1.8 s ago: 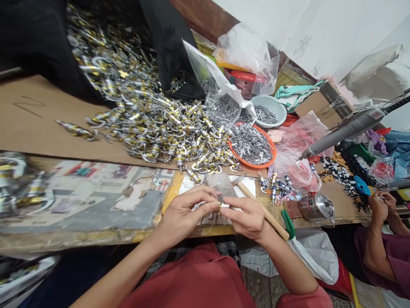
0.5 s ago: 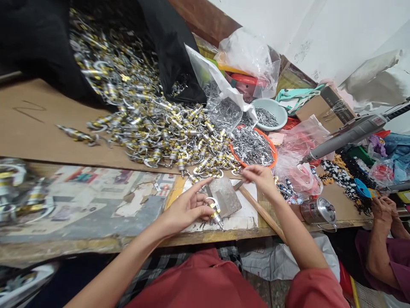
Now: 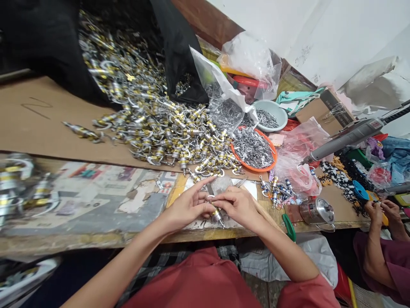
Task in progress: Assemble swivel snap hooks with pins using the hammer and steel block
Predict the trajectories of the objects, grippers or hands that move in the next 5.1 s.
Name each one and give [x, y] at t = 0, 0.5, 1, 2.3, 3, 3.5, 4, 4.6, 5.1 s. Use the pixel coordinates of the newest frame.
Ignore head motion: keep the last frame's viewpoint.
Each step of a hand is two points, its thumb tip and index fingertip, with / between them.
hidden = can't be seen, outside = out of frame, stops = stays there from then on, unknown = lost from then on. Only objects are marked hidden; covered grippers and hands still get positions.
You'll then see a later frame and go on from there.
wooden-handled hammer: [261, 211] [257, 206] [253, 220] [258, 203] stops
left hand: [217, 206]/[215, 179] [216, 207]/[215, 180] [217, 206]/[215, 179] [215, 205]/[222, 203] [216, 211]/[220, 210] [219, 210]/[220, 212] [219, 214]/[217, 186] [216, 212]/[215, 180] [217, 211]/[217, 181]
right hand: [214, 203]/[211, 201] [254, 206]/[254, 199] [255, 221]/[241, 205] [250, 162]/[248, 164] [227, 219]/[223, 210] [231, 219]/[219, 216] [253, 168]/[248, 166] [259, 160]/[254, 158] [230, 203]/[220, 204]

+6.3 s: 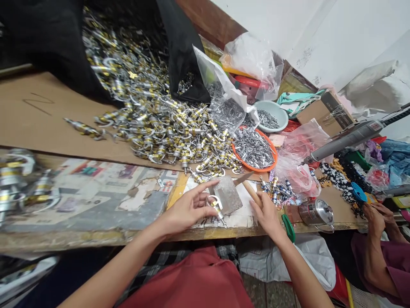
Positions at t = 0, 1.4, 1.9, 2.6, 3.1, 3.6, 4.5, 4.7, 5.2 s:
wooden-handled hammer: [259, 203] [257, 205] [261, 213] stops
silver and gold swivel snap hook: [217, 208] [216, 209] [231, 209] [283, 192] hidden hidden hidden hidden hidden
silver and gold swivel snap hook: hidden hidden hidden hidden [196, 175] [202, 185] [221, 205] stops
left hand: [219, 212]/[218, 183] [221, 213]/[217, 182] [234, 218]/[233, 186] [219, 195]/[228, 188] [190, 184]/[205, 180] [203, 184]/[198, 162] [216, 202]/[220, 197] [215, 202]/[216, 184] [217, 204]/[218, 182]
right hand: [252, 202]/[253, 195] [250, 200]/[249, 190] [244, 211]/[234, 203] [280, 199]/[281, 189] [230, 215]/[228, 203] [273, 210]/[268, 210] [257, 159]/[254, 159] [240, 178]/[234, 179] [226, 203]/[218, 206]

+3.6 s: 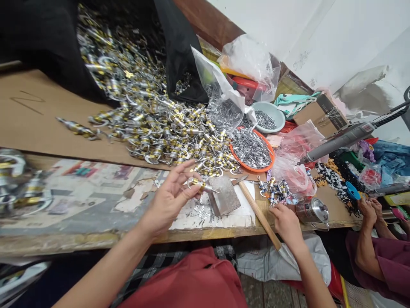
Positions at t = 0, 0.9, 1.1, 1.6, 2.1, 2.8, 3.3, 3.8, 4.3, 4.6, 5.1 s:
silver and gold swivel snap hook: [201, 185] [220, 205] [219, 205] [218, 203] [223, 205] [218, 204] [216, 212] stops
left hand: [202, 184]/[197, 163] [215, 202]/[218, 197] [214, 202]/[214, 184] [216, 204]/[217, 182] [220, 204]/[223, 204] [218, 208]/[213, 182] [217, 207]/[216, 180] [213, 204]/[211, 176] stops
right hand: [271, 210]/[266, 210] [255, 159]/[252, 159] [238, 178]/[232, 179] [225, 203]/[217, 205] [232, 217]/[219, 214] [223, 211]/[221, 208] [250, 163]/[246, 163] [230, 186]/[228, 188] [229, 201]/[219, 204] [222, 200]/[213, 200] [216, 200]/[207, 199]

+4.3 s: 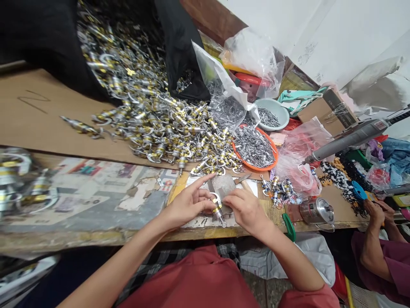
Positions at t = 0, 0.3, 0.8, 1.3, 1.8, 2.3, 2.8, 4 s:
wooden-handled hammer: [262, 212] [262, 212] [262, 212] [259, 207] [264, 223] [265, 213] stops
left hand: [215, 204]/[214, 176] [215, 204]/[214, 176] [216, 204]/[215, 176] [216, 204]/[215, 176] [216, 203]/[213, 175] [217, 203]/[217, 187] [217, 204]/[220, 206] [217, 205]/[225, 199]
right hand: [231, 200]/[221, 203] [224, 199]/[215, 200] [218, 199]/[209, 198] [251, 201]/[254, 193] [254, 224]/[245, 206] [257, 214]/[256, 198] [252, 159]/[248, 159] [226, 204]/[220, 207]

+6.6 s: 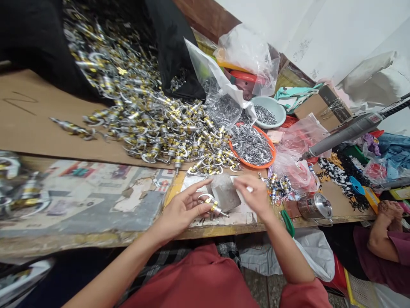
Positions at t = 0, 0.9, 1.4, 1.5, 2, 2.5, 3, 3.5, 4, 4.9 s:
wooden-handled hammer: [263, 212] [263, 212] [263, 212] [263, 212] [263, 212] [262, 208] [257, 223] [261, 208] stops
silver and gold swivel snap hook: [213, 206] [217, 206] [215, 204] [215, 204] [214, 203] [216, 205] [216, 207] [217, 206] [222, 207] [221, 204]
left hand: [214, 203]/[211, 181] [216, 203]/[211, 175] [217, 202]/[213, 177] [217, 202]/[213, 177] [217, 202]/[214, 177] [217, 202]/[213, 177] [218, 202]/[210, 175] [216, 203]/[212, 202] [219, 205]/[219, 206] [216, 206]/[219, 195]
right hand: [236, 182]/[231, 181] [241, 165]/[239, 167] [220, 197]/[214, 194] [221, 196]/[216, 193] [223, 196]/[217, 192] [254, 204]/[253, 195] [249, 219]/[234, 202] [252, 199]/[250, 191] [250, 161]/[245, 160] [246, 162]/[243, 162]

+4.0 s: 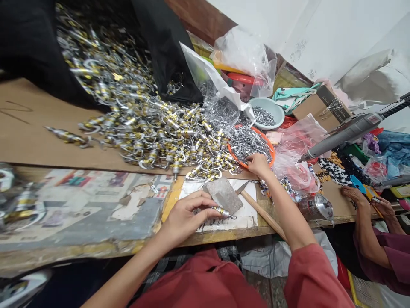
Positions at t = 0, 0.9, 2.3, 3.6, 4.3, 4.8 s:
left hand: [219, 210]/[220, 211] [216, 211]/[219, 200] [217, 207]/[217, 211] [217, 216]/[212, 183] stops
right hand: [250, 164]/[245, 162] [246, 165]/[243, 165] [232, 217]/[219, 217] [252, 158]/[249, 158] [218, 208]/[215, 209] [251, 198]/[251, 191]

